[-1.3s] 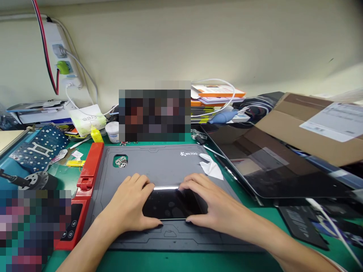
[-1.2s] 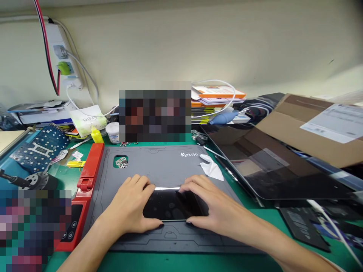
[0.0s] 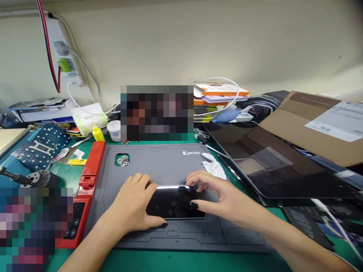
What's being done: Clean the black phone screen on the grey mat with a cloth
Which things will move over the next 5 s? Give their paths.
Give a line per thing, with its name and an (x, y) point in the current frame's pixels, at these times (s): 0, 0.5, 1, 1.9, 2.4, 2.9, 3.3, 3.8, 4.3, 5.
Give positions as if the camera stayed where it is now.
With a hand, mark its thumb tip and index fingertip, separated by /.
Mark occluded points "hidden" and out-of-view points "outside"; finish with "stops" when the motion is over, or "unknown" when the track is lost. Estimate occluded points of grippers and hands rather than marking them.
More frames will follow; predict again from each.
clear glass screen protector: (174, 202) (174, 202) (174, 202) (174, 202) (174, 202) (174, 201) (174, 201) (175, 201) (175, 201) (178, 170)
left hand: (162, 223)/(155, 192) (165, 222)/(156, 194) (149, 182)/(145, 194) (165, 221)/(157, 194) (164, 220)/(157, 193) (165, 221)/(157, 194) (165, 220)/(158, 193) (165, 220)/(158, 194) (165, 216)/(160, 194) (160, 191)/(155, 168)
right hand: (192, 198)/(188, 189) (191, 194)/(188, 188) (192, 192)/(189, 188) (194, 185)/(191, 184) (197, 179)/(193, 181) (200, 175)/(195, 181) (202, 170)/(195, 177) (205, 168)/(199, 176) (205, 172)/(197, 177) (191, 182)/(187, 168)

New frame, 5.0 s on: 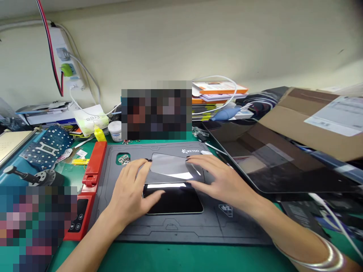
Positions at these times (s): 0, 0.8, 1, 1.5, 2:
clear glass screen protector: (176, 167) (180, 156) (181, 156) (181, 154) (182, 157)
left hand: (159, 187)/(154, 165) (112, 155)/(117, 158) (100, 141)/(93, 135) (101, 136)/(87, 133) (106, 140)/(99, 136)
right hand: (189, 179)/(185, 166) (187, 164)/(189, 155) (190, 163)/(197, 167) (183, 166)/(192, 171) (184, 167)/(193, 173)

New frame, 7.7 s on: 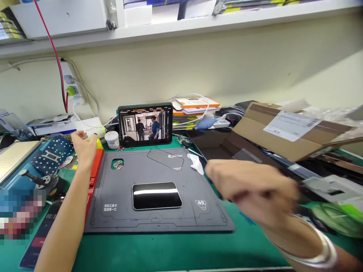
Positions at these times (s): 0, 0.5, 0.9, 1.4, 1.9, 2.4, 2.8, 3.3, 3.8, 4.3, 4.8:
small yellow squeeze bottle: (98, 143) (98, 143) (96, 141) (133, 152) (143, 160) (146, 162) (147, 162) (151, 166) (121, 144) (112, 147) (112, 147)
left hand: (94, 134)/(83, 131) (100, 147)/(91, 142) (99, 146)/(97, 143) (127, 154)/(133, 149) (142, 159)/(147, 161) (145, 161)/(151, 163) (147, 163)/(152, 165) (153, 169)/(157, 171) (122, 150)/(123, 141) (114, 150)/(111, 144) (114, 149)/(105, 138)
right hand: (234, 180)/(222, 202) (199, 182)/(204, 203) (196, 185)/(201, 204) (197, 187)/(202, 205) (195, 188)/(199, 205) (195, 189)/(198, 205) (194, 191)/(198, 207) (191, 191)/(196, 207) (194, 193)/(197, 209) (192, 194)/(196, 210) (195, 172)/(192, 170)

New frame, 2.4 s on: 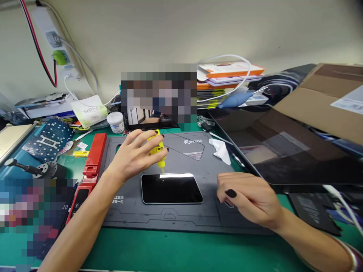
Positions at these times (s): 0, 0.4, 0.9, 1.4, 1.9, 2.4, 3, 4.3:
small yellow squeeze bottle: (158, 150) (158, 151) (163, 155) (124, 126) (114, 131) stops
white cleaning cloth: (220, 150) (220, 150) (220, 150) (220, 150) (220, 150) (217, 145) (213, 150) (188, 177)
left hand: (156, 148)/(163, 151) (158, 150)/(165, 154) (165, 158)/(171, 161) (126, 134)/(126, 123) (116, 134)/(112, 128) (116, 133)/(104, 120) (155, 132)/(157, 119) (146, 206)/(142, 169)
right hand: (227, 187)/(229, 207) (227, 190)/(229, 209) (223, 190)/(225, 209) (228, 194)/(228, 212) (225, 194)/(227, 213) (218, 161)/(212, 157) (206, 171)/(200, 161) (194, 200)/(180, 186)

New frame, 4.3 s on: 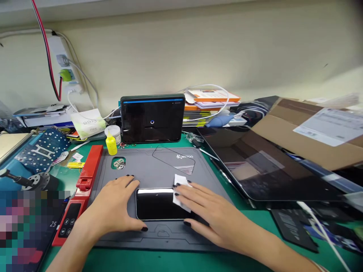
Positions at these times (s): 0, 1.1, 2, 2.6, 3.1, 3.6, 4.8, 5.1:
white cleaning cloth: (182, 192) (182, 200) (180, 200) (180, 200) (179, 201) (185, 198) (173, 205) (163, 209)
left hand: (141, 222)/(138, 183) (136, 218)/(140, 188) (136, 220)/(140, 189) (135, 219)/(141, 189) (132, 215)/(139, 188) (135, 218)/(139, 189) (138, 221)/(140, 191) (136, 218)/(140, 190)
right hand: (188, 216)/(174, 201) (186, 223)/(173, 211) (186, 221)/(173, 205) (186, 218)/(174, 204) (182, 219)/(172, 206) (188, 212)/(178, 201) (183, 231)/(167, 210) (176, 243)/(159, 215)

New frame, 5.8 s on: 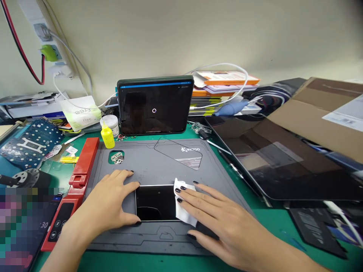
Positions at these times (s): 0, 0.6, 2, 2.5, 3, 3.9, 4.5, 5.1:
right hand: (192, 221)/(176, 206) (192, 222)/(176, 205) (200, 142)/(196, 135) unknown

